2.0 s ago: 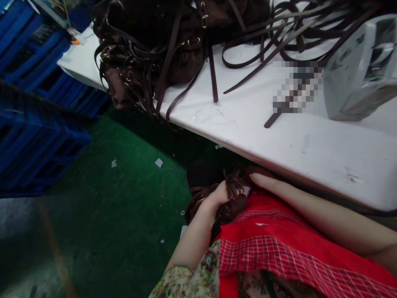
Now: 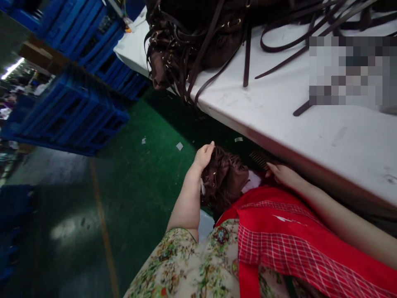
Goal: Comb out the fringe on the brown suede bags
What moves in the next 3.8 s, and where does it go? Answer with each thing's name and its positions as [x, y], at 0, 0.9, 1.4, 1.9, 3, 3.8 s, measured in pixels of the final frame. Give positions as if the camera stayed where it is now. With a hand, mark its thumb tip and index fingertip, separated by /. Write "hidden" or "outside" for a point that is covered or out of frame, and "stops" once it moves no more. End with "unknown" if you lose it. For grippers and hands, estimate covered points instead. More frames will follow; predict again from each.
brown suede fringed bag: [223, 179] [179, 162] [219, 179] [216, 182] [228, 187] [232, 184]
yellow wide-tooth comb: [261, 161] [264, 161] [245, 156] [221, 178] [248, 158] [257, 155]
left hand: [214, 144]/[216, 150] [136, 156]/[139, 153] [222, 192]/[224, 190] [199, 171]/[198, 172] [234, 161]/[231, 161] [244, 153]/[241, 160]
right hand: [268, 164]/[268, 178] [271, 168]/[268, 171] [244, 173]/[245, 164] [233, 188]/[226, 181] [243, 167]/[244, 164] [250, 165]/[250, 161]

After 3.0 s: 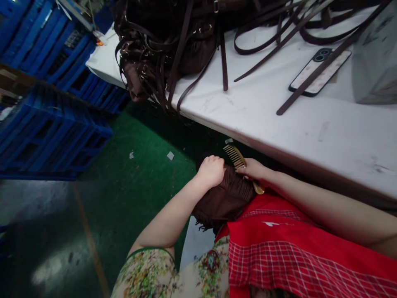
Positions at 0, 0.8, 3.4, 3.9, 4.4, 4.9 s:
brown suede fringed bag: [223, 197] [227, 194] hidden [219, 193] [217, 188] [214, 188]
yellow wide-tooth comb: [239, 162] [248, 158] [233, 170] [232, 172] [232, 174] [237, 169]
left hand: [225, 168]/[222, 168] [235, 159]/[232, 166] unknown
right hand: [236, 172]/[236, 168] [243, 170]/[242, 165] [242, 173]/[242, 174] [251, 161]/[254, 168] [243, 176]/[244, 179] [245, 172]/[246, 174]

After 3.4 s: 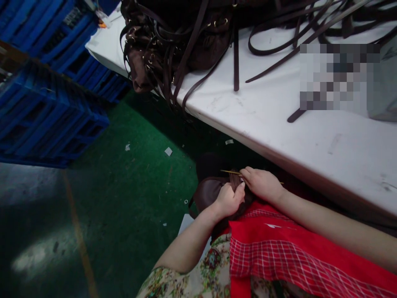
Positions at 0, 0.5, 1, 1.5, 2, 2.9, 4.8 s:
yellow wide-tooth comb: [236, 173] [236, 175] [236, 178] [239, 173] [254, 161] [249, 172] [246, 173]
right hand: [245, 178]/[245, 179] [254, 166]/[256, 172] [247, 181]/[248, 184] [248, 177]/[248, 178] [261, 168]/[259, 174] [254, 177]/[256, 180] [256, 182]/[252, 184]

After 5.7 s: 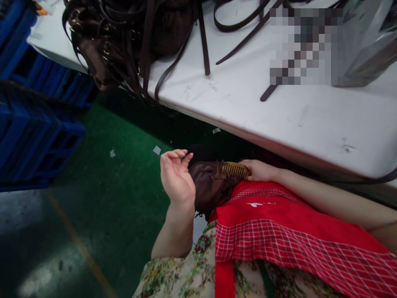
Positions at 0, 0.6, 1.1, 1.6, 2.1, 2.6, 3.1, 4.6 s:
brown suede fringed bag: [210, 185] [216, 182] [204, 181] [188, 181] [178, 186] [196, 211] [219, 196] [218, 185]
yellow wide-tooth comb: [236, 171] [242, 158] [228, 145] [221, 156] [220, 156] [230, 156] [239, 148] [233, 154]
left hand: [162, 158]/[178, 161] [208, 140]/[220, 150] [241, 172]/[235, 176] [213, 161]/[206, 148] [229, 163]/[220, 155] [218, 220]/[228, 204] [248, 177]/[253, 177] [236, 162]/[234, 176]
right hand: [246, 177]/[235, 172] [242, 175]/[243, 172] [234, 160]/[233, 158] [216, 172]/[216, 166] [214, 183]/[223, 180] [220, 172]/[231, 180] [229, 160]/[236, 166] [239, 154]/[241, 163]

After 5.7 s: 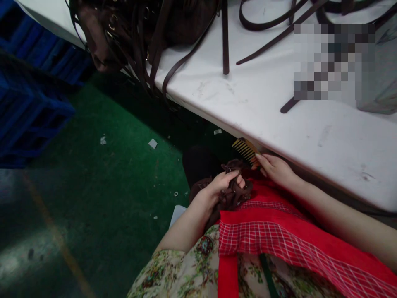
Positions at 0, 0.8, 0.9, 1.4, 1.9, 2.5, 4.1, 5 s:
brown suede fringed bag: [222, 195] [216, 194] [216, 195] [220, 194] [217, 194] [217, 194] [215, 195] [220, 203]
yellow wide-tooth comb: [246, 151] [239, 168] [239, 167] [254, 155] [258, 162] [245, 193] [244, 188] [258, 160]
left hand: [241, 172]/[238, 184] [259, 193]/[255, 201] [259, 199]/[254, 203] [245, 169]/[239, 183] [265, 197]/[259, 197] [266, 200]/[265, 195] [251, 190]/[255, 189] [247, 194]/[248, 195]
right hand: [255, 155]/[255, 168] [251, 177]/[250, 177] [250, 173]/[251, 174] [263, 161]/[261, 171] [271, 170]/[266, 173] [262, 194]/[255, 187] [262, 193]/[254, 185] [266, 169]/[263, 174]

